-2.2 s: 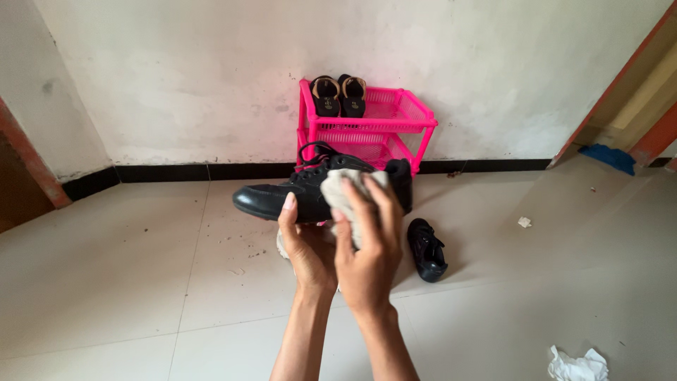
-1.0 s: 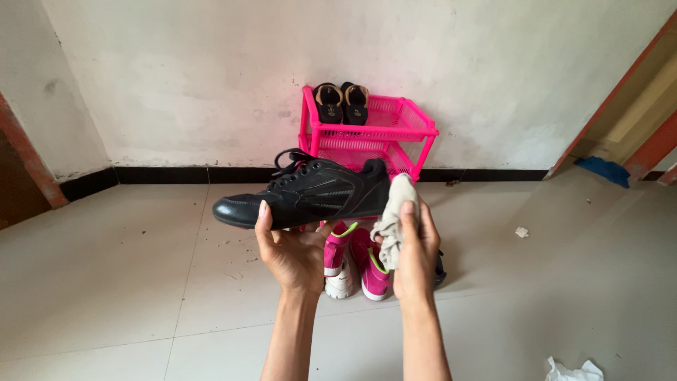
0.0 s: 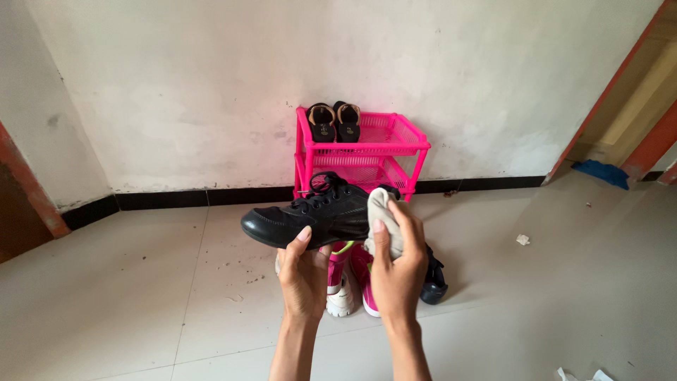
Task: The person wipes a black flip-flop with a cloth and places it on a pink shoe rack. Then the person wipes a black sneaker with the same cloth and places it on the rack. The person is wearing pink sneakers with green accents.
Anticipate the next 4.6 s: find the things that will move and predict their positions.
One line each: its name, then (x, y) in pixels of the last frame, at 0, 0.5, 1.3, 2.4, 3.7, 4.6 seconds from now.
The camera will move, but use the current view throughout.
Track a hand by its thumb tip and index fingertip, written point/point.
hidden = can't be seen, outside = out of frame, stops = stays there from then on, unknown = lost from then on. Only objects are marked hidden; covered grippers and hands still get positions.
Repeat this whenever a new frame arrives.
black lace-up sneaker: (320, 215) (321, 219) (308, 218) (312, 217) (315, 221) (300, 222)
off-white wiping cloth: (383, 219) (355, 215) (379, 220) (399, 230) (360, 215) (375, 224)
left hand: (304, 233)/(301, 212) (310, 234)/(311, 219) (282, 230)/(294, 211) (273, 229)/(293, 212) (291, 239)/(303, 219) (275, 241)/(293, 218)
right hand: (381, 222)/(390, 203) (353, 224)/(361, 197) (378, 223)/(385, 203) (410, 218)/(405, 205) (358, 230)/(366, 206) (373, 227)/(384, 207)

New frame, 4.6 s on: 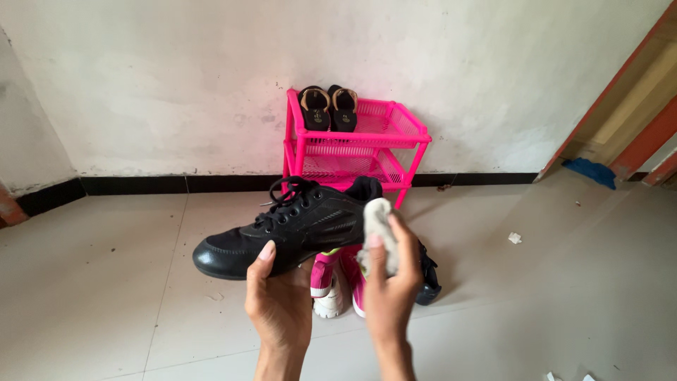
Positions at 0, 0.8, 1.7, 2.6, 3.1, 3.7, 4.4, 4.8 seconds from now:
black lace-up sneaker: (294, 228) (294, 231) (303, 222) (337, 233) (363, 234) (327, 228) (286, 221) (291, 222)
off-white wiping cloth: (379, 232) (368, 232) (369, 227) (368, 252) (395, 283) (363, 289) (379, 250) (397, 252)
left hand: (266, 250)/(286, 221) (263, 246)/(279, 218) (291, 243)/(252, 210) (358, 262)/(296, 213) (296, 237)/(289, 236) (280, 228)/(328, 222) (299, 233)/(279, 215) (292, 233)/(287, 212)
right hand: (376, 235)/(389, 213) (366, 242)/(376, 217) (365, 241)/(377, 213) (338, 260)/(367, 215) (353, 258)/(385, 238) (334, 269)/(368, 224) (366, 251)/(389, 221) (420, 234)/(405, 218)

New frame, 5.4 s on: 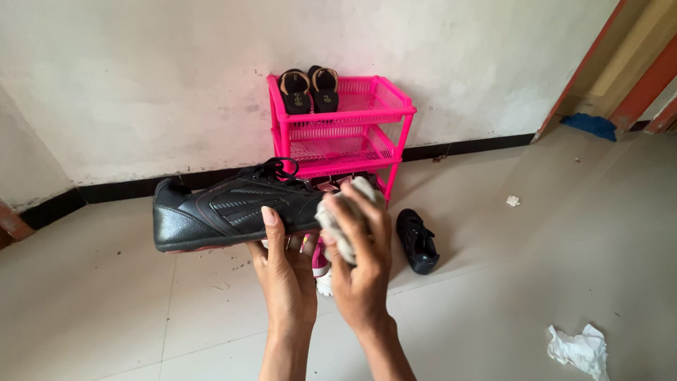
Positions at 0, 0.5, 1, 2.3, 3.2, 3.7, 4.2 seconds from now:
black lace-up sneaker: (259, 210) (281, 214) (279, 212) (286, 211) (279, 208) (271, 209) (269, 210)
off-white wiping cloth: (341, 216) (367, 213) (388, 209) (373, 212) (361, 212) (385, 215) (340, 221)
left hand: (263, 216)/(256, 199) (293, 221)/(282, 204) (277, 218)/(293, 196) (302, 221)/(291, 199) (292, 215)/(293, 204) (277, 219)/(271, 197) (287, 220)/(283, 201)
right hand: (329, 228)/(334, 196) (355, 219)/(365, 191) (384, 202)/(388, 177) (365, 215)/(370, 192) (348, 216)/(355, 193) (383, 206)/(378, 189) (317, 230)/(322, 204)

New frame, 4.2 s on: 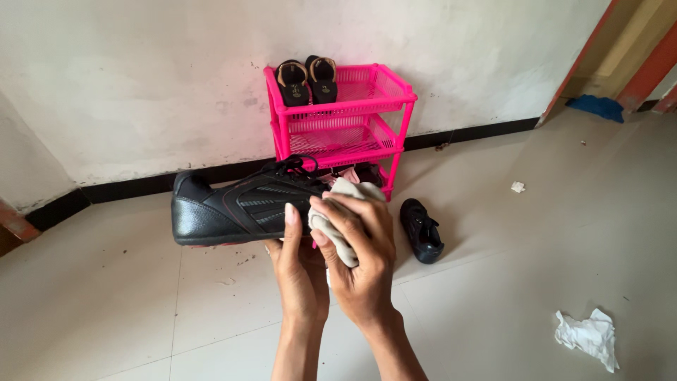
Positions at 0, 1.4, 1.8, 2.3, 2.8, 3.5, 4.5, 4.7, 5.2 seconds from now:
black lace-up sneaker: (269, 206) (282, 207) (274, 203) (244, 201) (253, 202) (253, 200) (253, 210) (252, 208) (303, 190)
off-white wiping cloth: (341, 217) (400, 208) (363, 219) (313, 231) (341, 215) (343, 217) (329, 210) (312, 212) (396, 199)
left hand: (287, 217)/(282, 197) (273, 223)/(295, 199) (250, 215)/(279, 192) (207, 219)/(242, 190) (222, 216)/(256, 190) (237, 220)/(257, 192) (235, 229)/(245, 200) (236, 229)/(248, 200) (251, 211)/(260, 175)
right hand: (317, 226)/(321, 199) (394, 194)/(406, 186) (353, 218)/(369, 201) (316, 250)/(312, 217) (335, 230)/(331, 191) (341, 227)/(343, 195) (333, 240)/(334, 189) (309, 253)/(300, 202) (372, 225)/(371, 194)

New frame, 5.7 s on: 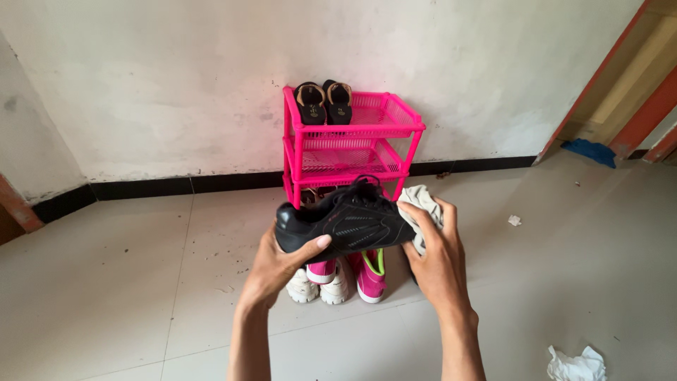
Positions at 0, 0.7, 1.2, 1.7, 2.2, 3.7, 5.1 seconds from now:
black lace-up sneaker: (349, 222) (328, 213) (330, 205) (334, 213) (337, 213) (313, 222) (319, 237)
off-white wiping cloth: (420, 213) (377, 201) (333, 209) (343, 208) (357, 207) (406, 212) (390, 219)
left hand: (324, 239)/(314, 217) (294, 225)/(292, 214) (298, 224)/(299, 211) (305, 230)/(300, 209) (308, 226)/(305, 206) (245, 224)/(264, 212) (275, 242)/(278, 221)
right hand: (405, 241)/(403, 202) (378, 226)/(375, 187) (339, 236)/(333, 201) (346, 233)/(342, 197) (357, 228)/(354, 195) (405, 217)/(406, 187) (394, 232)/(383, 209)

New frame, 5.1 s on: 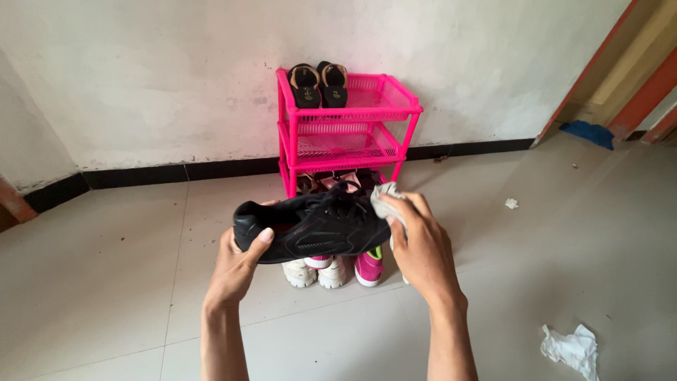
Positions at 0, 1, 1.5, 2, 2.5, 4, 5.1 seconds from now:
black lace-up sneaker: (317, 225) (342, 204) (331, 209) (324, 193) (326, 208) (326, 206) (306, 209)
off-white wiping cloth: (389, 206) (324, 207) (396, 201) (294, 221) (385, 201) (409, 203) (389, 200)
left hand: (272, 231)/(275, 209) (299, 207)/(311, 214) (282, 207)/(307, 211) (266, 205)/(296, 213) (281, 203)/(298, 205) (262, 202)/(304, 212) (234, 205)/(266, 207)
right hand: (394, 220)/(382, 197) (329, 233)/(321, 201) (394, 215)/(400, 184) (300, 248)/(288, 215) (383, 215)/(385, 184) (408, 209)/(412, 180) (388, 212)/(394, 184)

